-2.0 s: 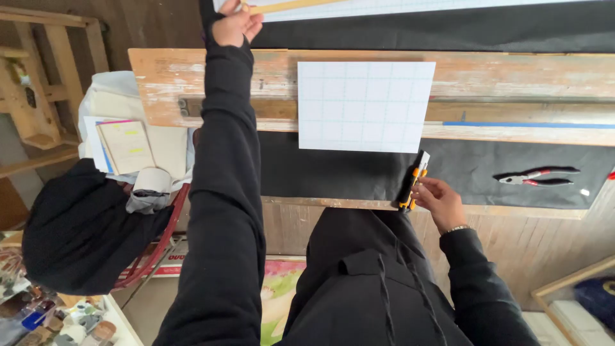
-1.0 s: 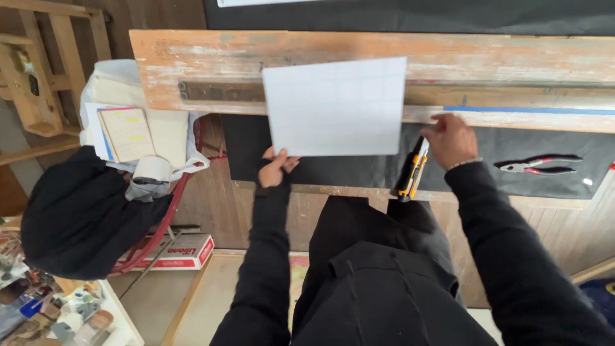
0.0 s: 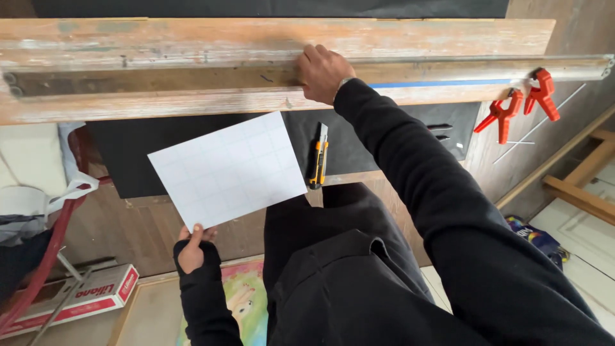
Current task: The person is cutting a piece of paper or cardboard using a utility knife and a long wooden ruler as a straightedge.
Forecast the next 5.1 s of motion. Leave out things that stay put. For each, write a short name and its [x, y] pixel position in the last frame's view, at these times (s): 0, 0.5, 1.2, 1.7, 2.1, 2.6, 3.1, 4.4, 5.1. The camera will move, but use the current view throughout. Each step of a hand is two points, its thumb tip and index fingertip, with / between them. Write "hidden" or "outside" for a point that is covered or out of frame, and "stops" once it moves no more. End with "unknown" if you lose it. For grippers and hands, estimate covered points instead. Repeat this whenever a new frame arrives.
white grid-lined board: [229, 171] [233, 159] [210, 135] [248, 120] [250, 129] [239, 124] [236, 115] stops
long wooden ruler: [307, 75] [298, 79] [281, 89] [288, 104] [288, 105] [285, 100] [275, 88] [270, 86] [269, 84]
left hand: [197, 226]/[197, 219] [197, 214]/[196, 205] [163, 182]/[164, 174] [194, 159]/[195, 152] [199, 170]/[201, 169] [171, 153]/[130, 120] [140, 104]/[144, 69] [160, 114]/[147, 73] [156, 112]/[145, 71]
right hand: [307, 84]/[304, 63] [313, 84]/[302, 71] [309, 100]/[311, 80] [312, 115]/[309, 94] [313, 114]/[311, 94] [313, 119]/[314, 87] [298, 110]/[289, 65] [302, 106]/[297, 66] [301, 104]/[295, 67]

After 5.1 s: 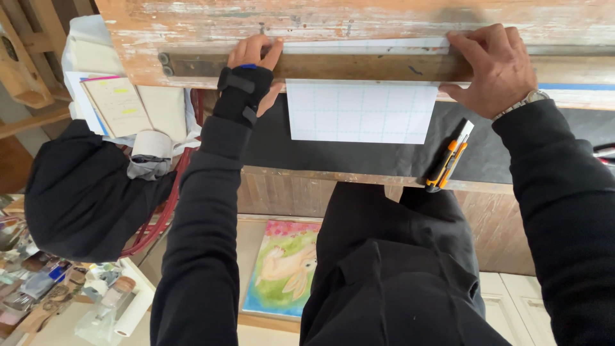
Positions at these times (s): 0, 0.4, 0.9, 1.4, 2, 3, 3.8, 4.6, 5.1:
long wooden ruler: [423, 67] [424, 71] [424, 72] [419, 70] [413, 67] [416, 68] [416, 67] [418, 64] [411, 62]
left hand: [282, 85]/[281, 41] [284, 131]/[261, 117] [318, 140]/[324, 135] [324, 141]/[327, 139] [275, 93]/[268, 45] [276, 83]/[281, 38] [274, 82]/[279, 38] [274, 82]/[281, 37] [271, 84]/[275, 38]
right hand: [445, 89]/[454, 42] [447, 90]/[455, 42] [448, 90]/[457, 45] [447, 89]/[457, 46] [444, 88]/[452, 38] [445, 93]/[452, 44] [446, 91]/[452, 44] [447, 87]/[463, 40] [413, 137]/[432, 121]

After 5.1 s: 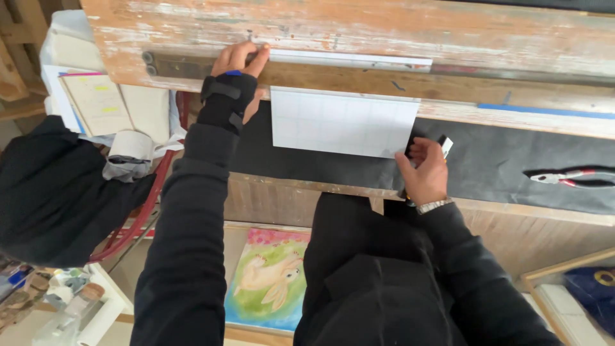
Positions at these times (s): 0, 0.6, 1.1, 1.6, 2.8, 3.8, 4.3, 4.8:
white grid-lined board: [347, 104] [356, 111] [357, 112] [364, 113] [365, 120] [302, 134] stops
long wooden ruler: [399, 84] [400, 96] [403, 102] [411, 101] [405, 100] [430, 101] [423, 70] [423, 70]
orange and black utility knife: [445, 149] [445, 149] [445, 149] [445, 149] [445, 149] [464, 208] outside [336, 68]
left hand: [262, 91]/[269, 48] [269, 97]/[273, 50] [269, 97]/[273, 49] [275, 99]/[282, 51] [273, 102]/[280, 59] [329, 128]/[311, 90] [376, 87]/[293, 80] [382, 90]/[285, 88]
right hand: [397, 154]/[416, 141] [407, 109]/[422, 85] [496, 18]/[464, 51] [483, 26]/[458, 53] [540, 68]/[507, 88] [452, 212]/[472, 203] outside [360, 82]/[328, 62]

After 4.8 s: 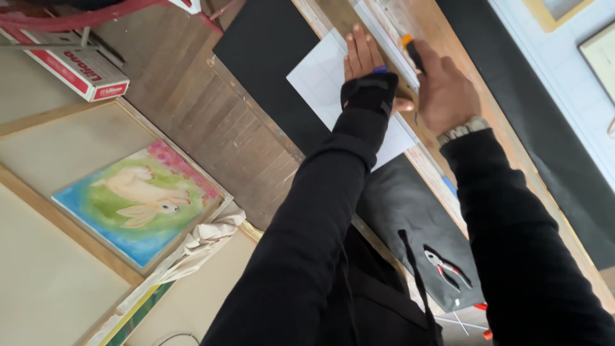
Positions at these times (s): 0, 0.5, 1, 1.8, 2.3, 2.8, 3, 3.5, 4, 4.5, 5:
orange and black utility knife: [413, 54] [378, 17] [376, 18] [388, 25] [409, 54] [441, 99] [453, 118] [478, 153] [502, 166] [389, 28] [377, 23]
right hand: [419, 78]/[421, 41] [390, 46]/[382, 9] [390, 45]/[382, 11] [401, 55]/[393, 20] [424, 81]/[413, 51] [450, 124]/[446, 99] [458, 144]/[457, 117] [475, 187]/[480, 152] [503, 190]/[503, 163] [401, 61]/[393, 24] [389, 46]/[382, 16]

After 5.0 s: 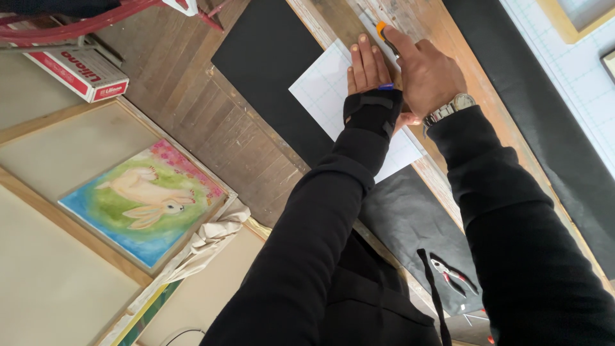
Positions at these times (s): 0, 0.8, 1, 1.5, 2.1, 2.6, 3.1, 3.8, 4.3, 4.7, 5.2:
orange and black utility knife: [385, 36] [417, 77] [428, 88] [451, 121] [467, 154] [475, 168] [479, 176] [431, 95] [385, 46] [391, 54] [451, 144]
right hand: [397, 59]/[391, 28] [434, 103]/[422, 72] [440, 114]/[431, 85] [454, 150]/[453, 122] [462, 188]/[470, 153] [468, 201]/[474, 167] [469, 217]/[483, 176] [440, 120]/[434, 89] [396, 78]/[392, 40] [401, 90]/[397, 47] [445, 177]/[455, 140]

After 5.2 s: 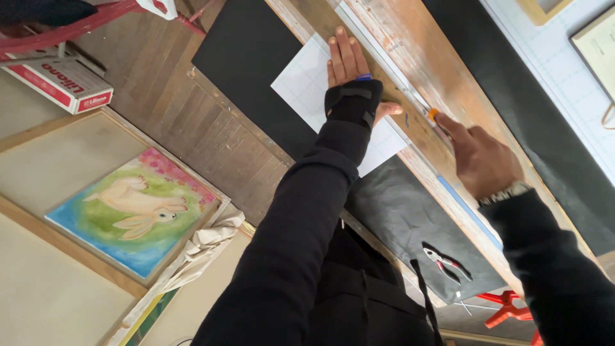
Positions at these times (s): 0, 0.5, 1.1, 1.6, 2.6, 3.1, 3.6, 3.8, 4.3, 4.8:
white grid-lined board: [313, 88] [313, 88] [313, 88] [313, 88] [313, 88] [313, 88] [313, 88] [313, 88] [313, 88] [366, 118]
long wooden ruler: [417, 132] [417, 132] [417, 132] [417, 132] [417, 132] [417, 132] [417, 132] [417, 132] [417, 132] [433, 150]
orange and black utility knife: [437, 121] [488, 183] [522, 187] stops
thin white offcut strip: hidden [417, 101] [417, 101] [417, 96] [415, 88] [426, 85] [502, 202] [543, 320] hidden hidden
left hand: [403, 108]/[349, 36] [401, 112]/[349, 39] [404, 114]/[353, 36] [403, 113]/[355, 36] [406, 107]/[358, 31] [403, 109]/[357, 33] [408, 109]/[361, 35] [409, 118]/[365, 43] [355, 90]/[366, 33] [341, 17]/[354, 8]
right hand: [435, 155]/[441, 117] [488, 203]/[495, 173] [454, 163]/[464, 157] [454, 149]/[461, 146] [454, 137]/[462, 140] [455, 131]/[470, 124] [480, 169]/[492, 173] [502, 279]/[487, 282] [347, 333]/[341, 334] [394, 184]/[399, 182]

